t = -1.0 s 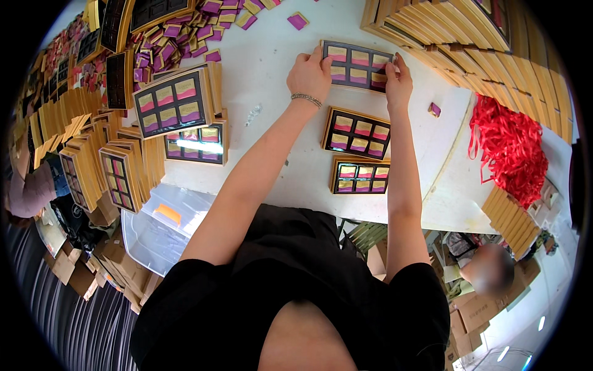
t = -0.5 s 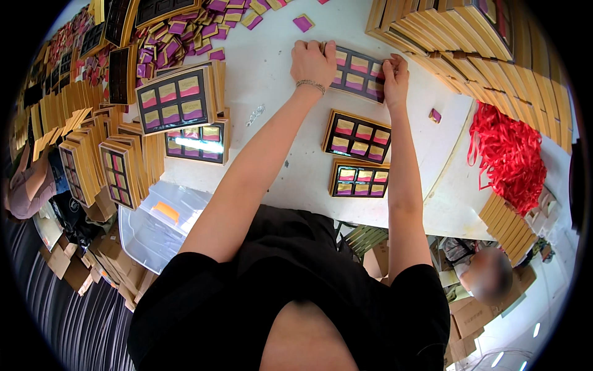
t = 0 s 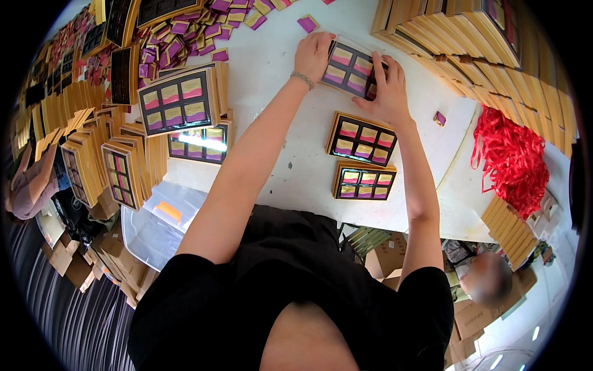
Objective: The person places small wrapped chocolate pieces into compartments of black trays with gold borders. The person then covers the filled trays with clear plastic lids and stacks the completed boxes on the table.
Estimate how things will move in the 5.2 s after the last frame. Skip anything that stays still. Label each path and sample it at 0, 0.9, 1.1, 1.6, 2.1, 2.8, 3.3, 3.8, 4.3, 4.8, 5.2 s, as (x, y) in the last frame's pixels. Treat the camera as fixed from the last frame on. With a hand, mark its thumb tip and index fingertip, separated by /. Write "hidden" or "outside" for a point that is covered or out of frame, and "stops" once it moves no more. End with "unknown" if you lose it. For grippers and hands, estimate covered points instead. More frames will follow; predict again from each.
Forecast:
black and gold chocolate tray with clear lid: (351, 69) (223, 169) (184, 149) (193, 147) (202, 159) stops
black and gold chocolate tray: (365, 183) (365, 183) (365, 183) (365, 183) (365, 183) (365, 183) (365, 183) (359, 190) (347, 208) stops
clear plastic lid: hidden hidden hidden hidden hidden (252, 249) (363, 180) (351, 175) (337, 185) (346, 209) (346, 209)
clear plastic lid: hidden hidden hidden hidden (184, 206) (250, 209) (305, 47) (312, 49) (321, 53) (339, 193) (356, 134)
left hand: (328, 36)/(333, 39) (220, 169)/(207, 154) (180, 190)/(166, 187) (199, 223)/(185, 217) (201, 217)/(194, 207) (240, 211)/(234, 194) (275, 30)/(268, 35) (337, 173)/(329, 160) (292, 71)/(330, 31) (372, 173)/(355, 204) (324, 111)/(320, 106)
right hand: (356, 98)/(371, 53) (265, 171)/(240, 130) (218, 154)/(199, 125) (215, 168)/(188, 147) (217, 215)/(200, 203) (283, 273)/(269, 221) (369, 205)/(372, 187) (361, 196)/(358, 178) (341, 209)/(341, 187) (361, 204)/(367, 181) (375, 156)/(376, 121)

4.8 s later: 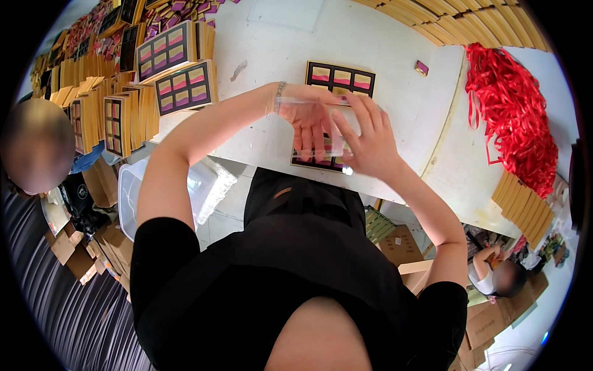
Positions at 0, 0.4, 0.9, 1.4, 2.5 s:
black and gold chocolate tray: (341, 82) (337, 85) (336, 82) (332, 147) (203, 91)
black and gold chocolate tray: (322, 153) (322, 153) (322, 153) (327, 154) (187, 99)
clear plastic lid: (310, 125) (336, 85) (336, 82) (333, 147) (203, 91)
left hand: (339, 94)/(331, 141) (301, 64)/(301, 64) (315, 76)/(308, 68) (305, 144)/(296, 131) (166, 111)/(178, 98)
right hand: (342, 149)/(336, 105) (359, 110)/(351, 67) (350, 106)/(347, 68) (346, 154)/(361, 138) (192, 46)/(208, 34)

